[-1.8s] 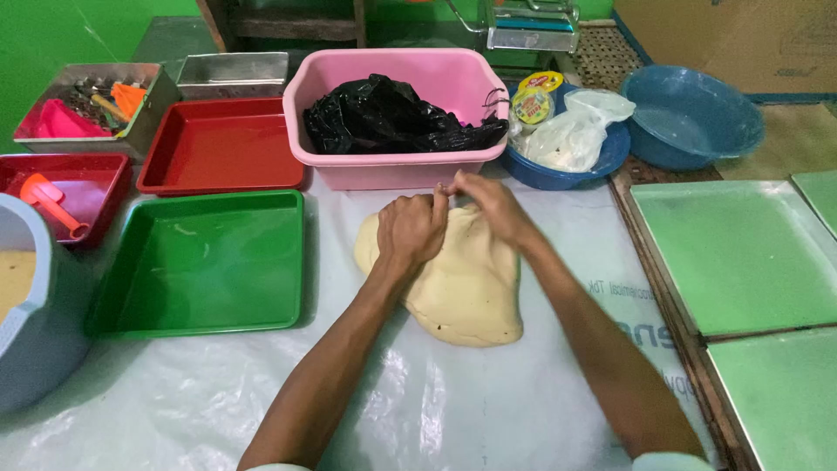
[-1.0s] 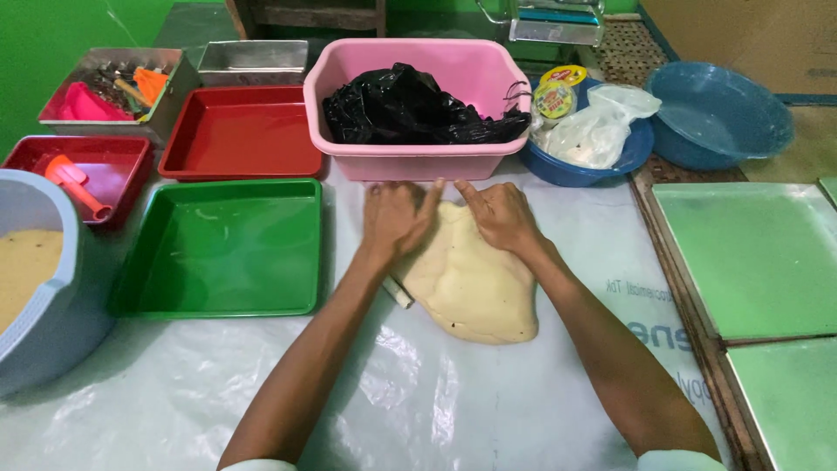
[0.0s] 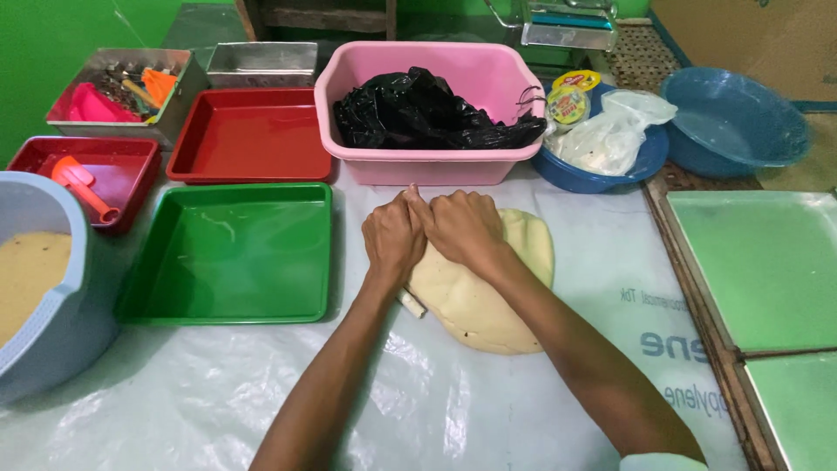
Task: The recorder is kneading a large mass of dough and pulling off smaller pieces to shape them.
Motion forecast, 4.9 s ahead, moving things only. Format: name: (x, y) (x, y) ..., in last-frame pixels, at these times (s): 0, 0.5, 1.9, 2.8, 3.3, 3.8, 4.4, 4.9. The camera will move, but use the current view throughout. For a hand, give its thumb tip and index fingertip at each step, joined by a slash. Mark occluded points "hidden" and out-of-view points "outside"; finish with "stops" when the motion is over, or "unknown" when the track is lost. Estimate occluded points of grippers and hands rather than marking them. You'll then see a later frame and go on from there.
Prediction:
large mass of pale dough: (473, 280) (476, 280) (480, 286) (496, 291) (503, 293) (488, 286) (481, 285) (489, 287)
small white stick: (409, 304) (409, 304) (409, 304) (409, 304) (409, 304) (409, 304) (396, 313) (389, 303)
left hand: (413, 190)/(413, 220) (412, 198)/(410, 217) (478, 244)/(447, 175) (520, 261)/(483, 198) (518, 274)/(468, 200) (450, 227)/(434, 198) (398, 330)/(396, 266) (417, 258)/(405, 219)
right hand: (413, 203)/(443, 229) (422, 194)/(452, 235) (508, 175)/(490, 181) (542, 208)/(531, 176) (491, 200)/(464, 179) (487, 206)/(458, 189) (439, 252)/(438, 206) (437, 256)/(429, 222)

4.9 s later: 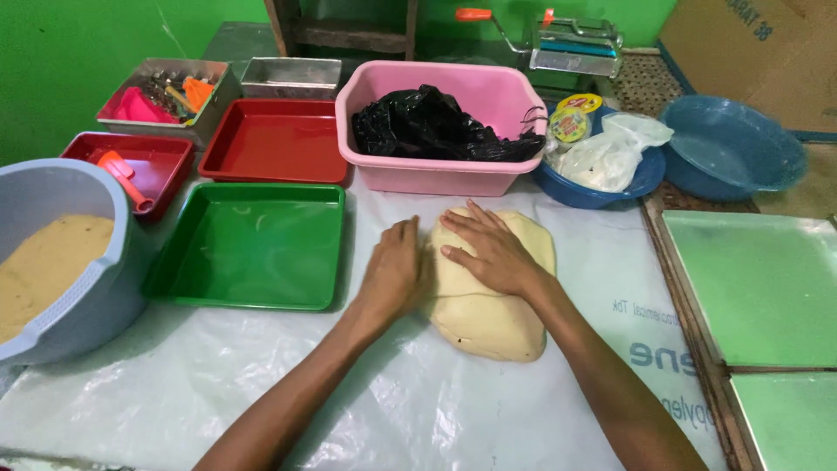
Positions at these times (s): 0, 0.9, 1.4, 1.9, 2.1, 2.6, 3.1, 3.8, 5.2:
left hand: (426, 253)/(417, 218) (513, 256)/(478, 213) (500, 215)/(487, 229) (501, 211)/(478, 216) (502, 215)/(477, 229) (495, 213)/(468, 231) (476, 196)/(460, 212) (521, 284)/(499, 233) (499, 335)/(500, 289)
right hand: (445, 252)/(439, 222) (500, 223)/(495, 212) (504, 231)/(507, 224) (518, 217)/(514, 231) (514, 214)/(516, 233) (509, 222)/(510, 222) (468, 243)/(483, 208) (540, 261)/(521, 235) (490, 335)/(511, 284)

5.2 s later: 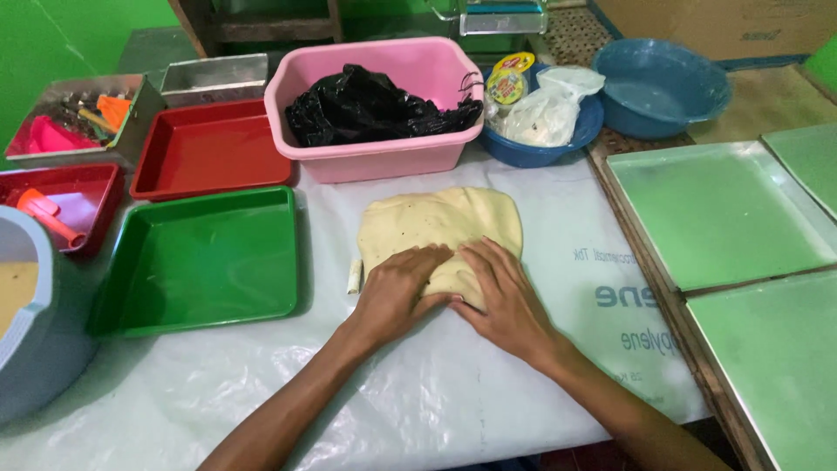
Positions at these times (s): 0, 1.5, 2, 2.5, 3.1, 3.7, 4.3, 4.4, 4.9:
left hand: (455, 300)/(450, 255) (431, 231)/(435, 210) (427, 262)/(433, 221) (440, 258)/(435, 231) (460, 243)/(441, 200) (461, 252)/(441, 208) (432, 208)/(419, 184) (431, 206)/(420, 187) (432, 203)/(420, 204)
right hand: (448, 302)/(459, 248) (426, 230)/(425, 191) (418, 262)/(437, 198) (462, 216)/(447, 195) (441, 210)/(450, 184) (437, 225)/(449, 191) (434, 199)/(434, 185) (429, 197)/(435, 183) (429, 197)/(440, 200)

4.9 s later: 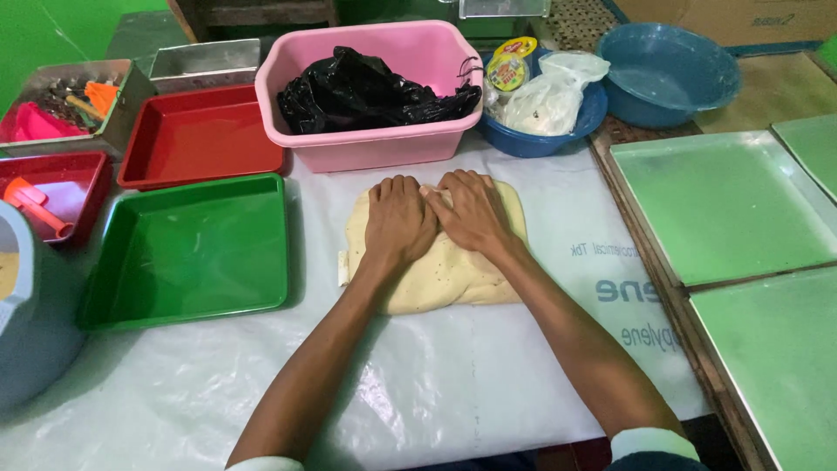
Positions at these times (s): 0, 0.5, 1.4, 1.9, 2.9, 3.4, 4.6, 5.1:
left hand: (430, 198)/(419, 198) (431, 203)/(418, 196) (436, 202)/(426, 168) (466, 187)/(452, 201) (425, 186)/(405, 184) (417, 191)/(392, 200) (402, 195)/(368, 194) (404, 193)/(365, 180)
right hand: (428, 192)/(439, 194) (423, 189)/(428, 198) (459, 186)/(459, 190) (469, 185)/(468, 179) (477, 192)/(485, 187) (474, 193)/(479, 201) (482, 193)/(476, 185) (519, 159)/(493, 138)

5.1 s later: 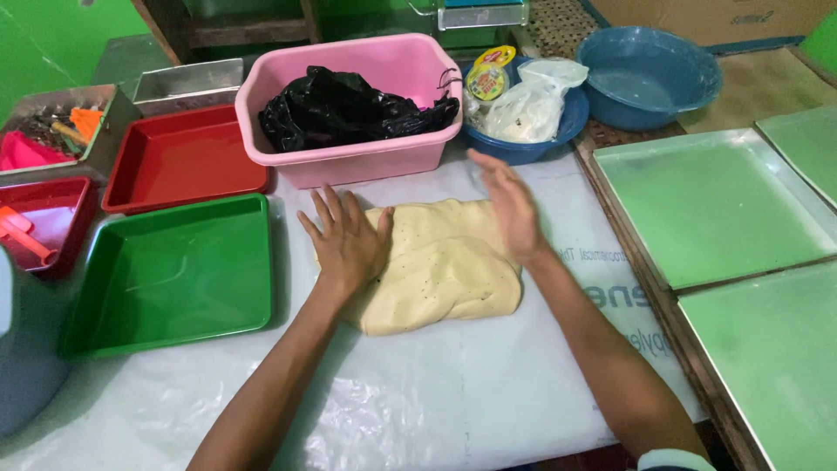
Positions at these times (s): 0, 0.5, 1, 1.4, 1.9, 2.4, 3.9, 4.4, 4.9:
small piece of dough: hidden hidden hidden hidden hidden (518, 222) (496, 201) (502, 206) (492, 206)
left hand: (386, 209)/(348, 198) (503, 240)/(470, 202) (506, 222)/(495, 189) (491, 211)/(495, 201) (500, 202)/(495, 208) (498, 198)/(493, 214) (490, 207)/(497, 203) (487, 227)/(486, 213) (480, 214)/(492, 211)
right hand: (497, 171)/(471, 151) (518, 161)/(477, 153) (512, 202)/(505, 211) (503, 193)/(508, 214) (502, 185)/(508, 214) (515, 192)/(514, 218) (485, 202)/(487, 187) (478, 200)/(489, 196) (483, 194)/(492, 203)

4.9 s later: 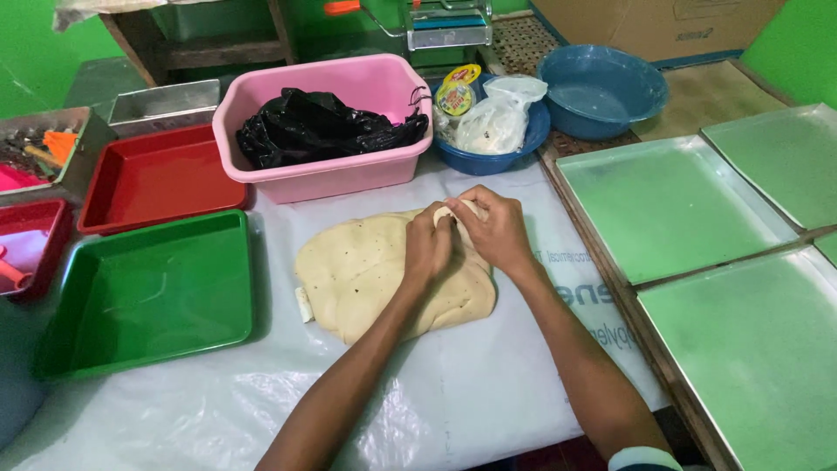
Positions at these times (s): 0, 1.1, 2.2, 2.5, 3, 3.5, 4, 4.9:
large mass of pale dough: (390, 275) (384, 286) (357, 287) stops
small piece of dough: (458, 212) (483, 234) (348, 261) (350, 257) (335, 270) (335, 273) (355, 261) (403, 253)
tiny scrap of dough: hidden hidden hidden (374, 239) (421, 222) (407, 244) hidden hidden
left hand: (448, 220)/(459, 217) (392, 274)/(415, 220) (357, 241)/(363, 269) (360, 246)/(366, 269) (348, 254)/(364, 251) (337, 226)/(338, 280) (305, 236)/(355, 226) (314, 228)/(361, 218)
right hand: (449, 201)/(458, 209) (484, 164)/(485, 211) (366, 258)/(351, 243) (369, 248)/(361, 239) (432, 209)/(414, 210) (396, 265)/(386, 244) (328, 285)/(326, 240) (378, 236)/(380, 267)

